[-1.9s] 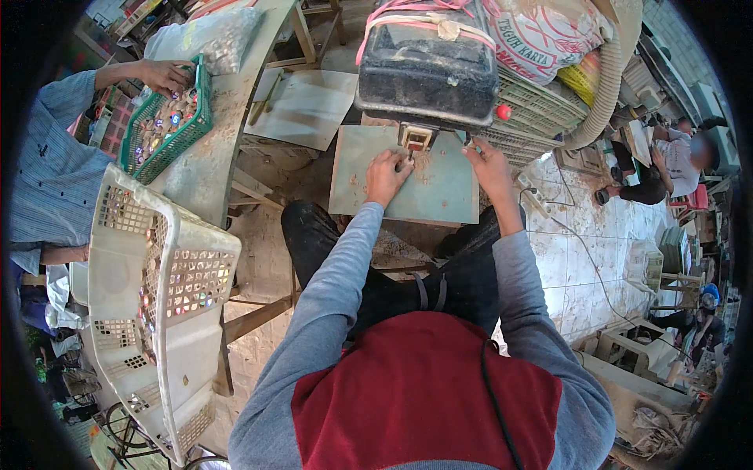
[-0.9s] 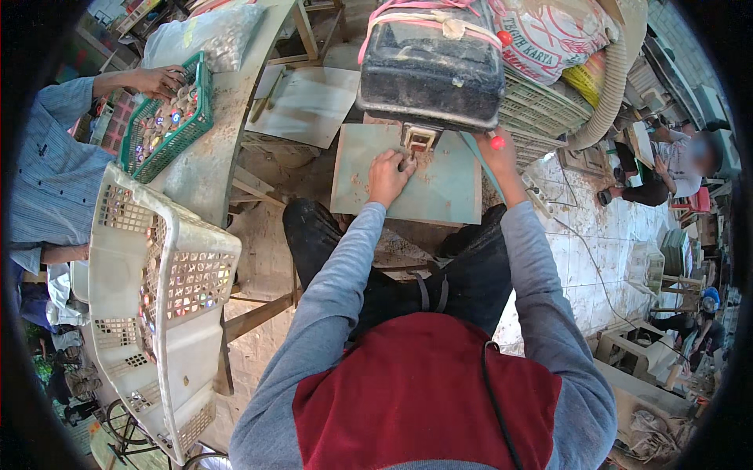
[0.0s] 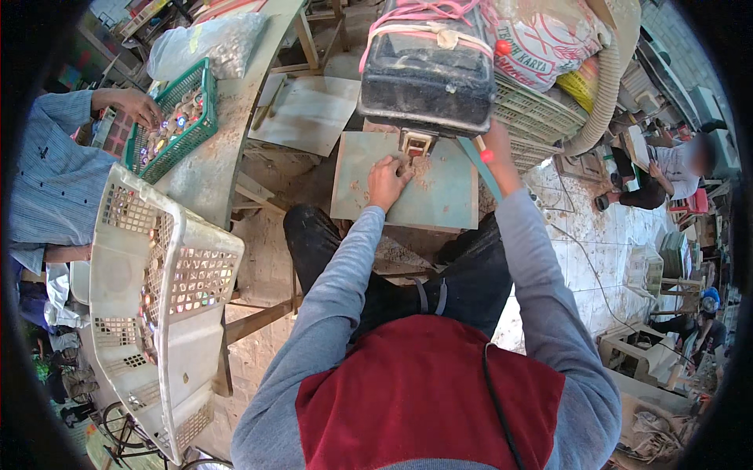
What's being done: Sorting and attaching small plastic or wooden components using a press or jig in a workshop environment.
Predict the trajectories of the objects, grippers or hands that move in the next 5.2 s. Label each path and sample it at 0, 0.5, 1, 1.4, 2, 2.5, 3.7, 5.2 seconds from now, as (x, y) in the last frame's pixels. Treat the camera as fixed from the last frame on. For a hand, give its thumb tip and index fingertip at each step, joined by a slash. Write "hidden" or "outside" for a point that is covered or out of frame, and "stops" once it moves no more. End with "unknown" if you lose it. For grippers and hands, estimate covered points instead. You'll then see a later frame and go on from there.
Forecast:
drill press feed handle with red knobs: (482, 147) (478, 171) (478, 171) (478, 171) (478, 171) (478, 171) (483, 141) (485, 171)
small wooden number disc: hidden hidden hidden (430, 243) (401, 187) (406, 174) (410, 169) (223, 83)
left hand: (411, 174)/(402, 166) (368, 164)/(370, 167) (310, 125)/(322, 121) (423, 250)/(432, 229) (403, 192)/(403, 179) (408, 181)/(404, 169) (413, 173)/(405, 163) (236, 94)/(247, 88)
right hand: (469, 127)/(475, 117) (476, 223)/(471, 221) (434, 236)/(429, 216) (433, 244)/(434, 203) (442, 245)/(436, 235) (473, 209)/(461, 213) (467, 145)/(475, 135) (456, 232)/(446, 242)

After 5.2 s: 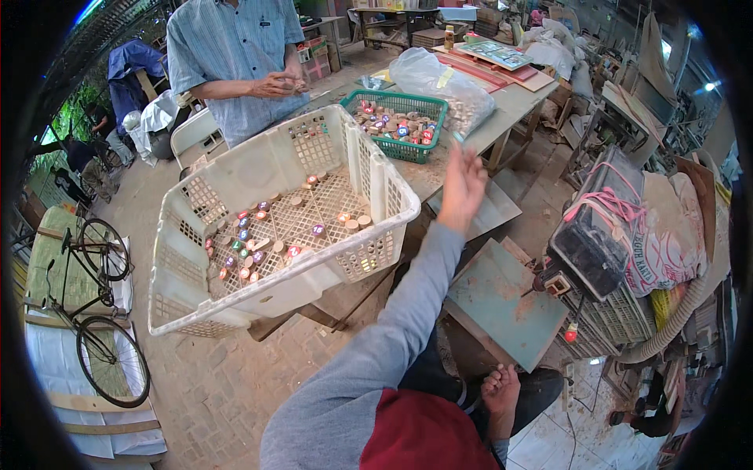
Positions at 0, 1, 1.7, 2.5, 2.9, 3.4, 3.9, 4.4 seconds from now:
drill press feed handle with red knobs: (572, 331) (572, 331) (572, 331) (569, 324) (568, 311) (574, 310) (573, 318) (567, 317)
small wooden number disc: hidden (495, 354) (502, 304) (514, 298) stops
left hand: (462, 154)/(469, 156) (491, 357)/(492, 349) (499, 310)/(500, 301) (512, 303)/(513, 292) stops
right hand: (514, 365)/(503, 367) (503, 357)/(500, 349) (506, 370)/(506, 364) (566, 330)/(569, 328) (560, 314)/(569, 312) (565, 308)/(573, 305) (585, 290)/(593, 279) (564, 321)/(567, 318)

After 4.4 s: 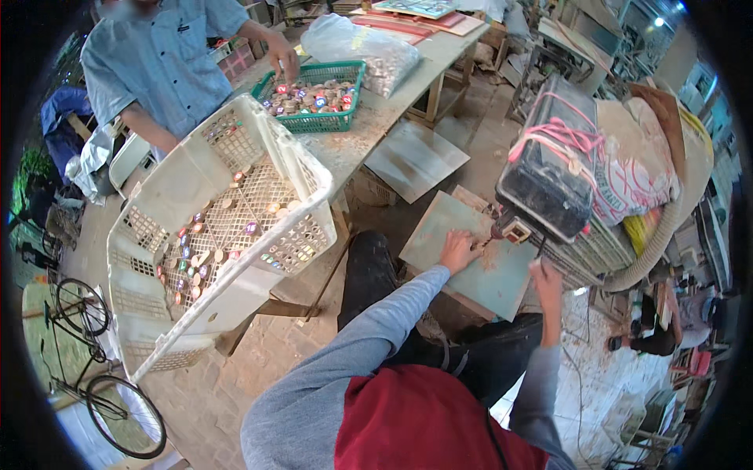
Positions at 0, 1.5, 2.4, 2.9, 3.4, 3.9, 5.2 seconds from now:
drill press feed handle with red knobs: (538, 260) (542, 275) (542, 275) (542, 275) (542, 275) (542, 275) (538, 268)
small wooden number disc: hidden hidden (482, 309) (471, 309) (471, 306) (464, 302) (475, 248)
left hand: (479, 250)/(474, 243) (346, 71)/(353, 68) (481, 308)/(483, 302) (468, 317)/(473, 311) (467, 311)/(474, 301) (463, 302)/(463, 299) (475, 256)/(474, 244)
right hand: (536, 263)/(538, 259) (483, 318)/(476, 319) (481, 317)/(486, 306) (479, 312)/(481, 303) (478, 309)/(474, 306) (470, 315)/(473, 304) (532, 274)/(532, 270)

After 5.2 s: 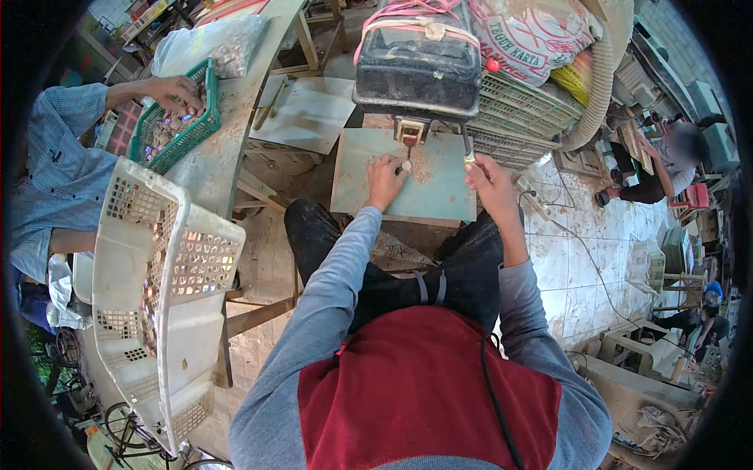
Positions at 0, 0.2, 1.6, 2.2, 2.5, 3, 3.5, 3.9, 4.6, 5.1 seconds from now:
drill press feed handle with red knobs: (469, 157) (468, 156) (469, 136) (480, 137) (473, 143) (471, 164) (478, 164) stops
left hand: (409, 173)/(403, 162) (410, 170)/(402, 162) (412, 167)/(402, 162) (411, 168)/(402, 163) (410, 168)/(401, 160) (411, 167)/(402, 164) (262, 81)/(274, 78) (300, 175)/(310, 158) (126, 259)/(126, 246) (227, 259)/(205, 219)
right hand: (468, 166)/(468, 162) (466, 165)/(467, 161) (462, 141)/(467, 133) (466, 124)/(469, 113) (469, 105)/(471, 93) (483, 169)/(472, 168) (454, 224)/(443, 224) (426, 232)/(420, 234) (432, 230)/(429, 234) (441, 228)/(439, 233)

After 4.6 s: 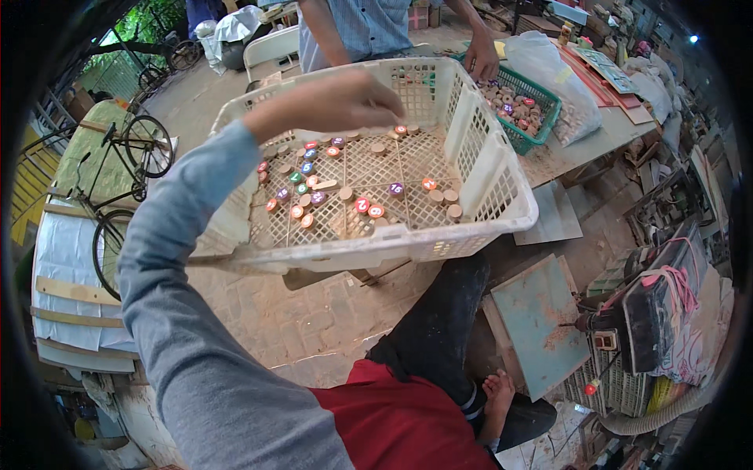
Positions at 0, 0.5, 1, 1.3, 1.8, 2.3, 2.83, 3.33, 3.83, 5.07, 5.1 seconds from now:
handful of wooden number discs: (442, 197) (447, 199) (447, 201) (418, 198) (421, 197) (421, 194) (373, 206) (375, 211) (374, 215) (383, 189) (384, 182)
left hand: (391, 126)/(396, 117) (434, 238)/(458, 196) (455, 218)/(457, 200) (420, 210)/(421, 196) (429, 218)/(430, 203) (422, 210)/(431, 196) (379, 220)/(393, 207) (386, 231)/(400, 209) (375, 232)/(398, 216) (380, 200)/(390, 188) (384, 191)/(392, 180)

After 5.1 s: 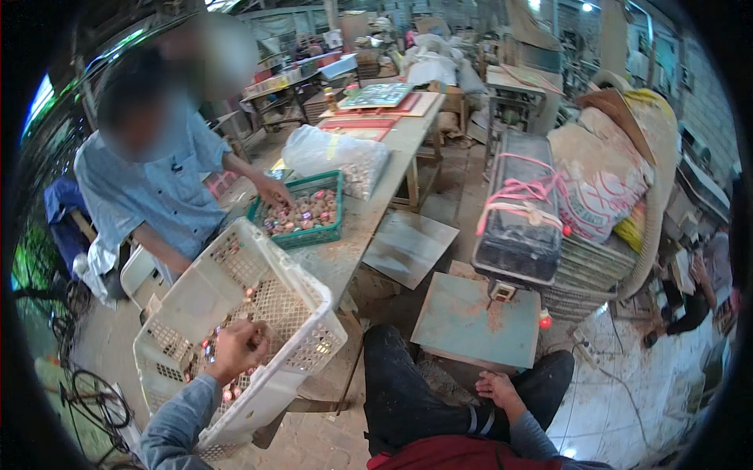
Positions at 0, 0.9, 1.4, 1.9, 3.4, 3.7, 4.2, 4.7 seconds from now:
handful of wooden number discs: (255, 340) (444, 387) hidden hidden (542, 405) (522, 391) (521, 396) (524, 399)
small wooden number disc: hidden hidden hidden hidden (469, 370) (463, 344) (469, 334) (476, 332)
left hand: (266, 344)/(265, 333) (447, 389)/(441, 379) (423, 393)/(405, 378) (413, 402)/(406, 387) (465, 377)/(469, 364) (463, 349)/(464, 338) (471, 335)/(470, 329) (476, 338)/(475, 327)
right hand: (484, 373)/(481, 376) (453, 348)/(414, 361) (415, 364)/(396, 372) (407, 377)/(394, 386) (555, 394)/(548, 388) (532, 380)/(523, 374) stops

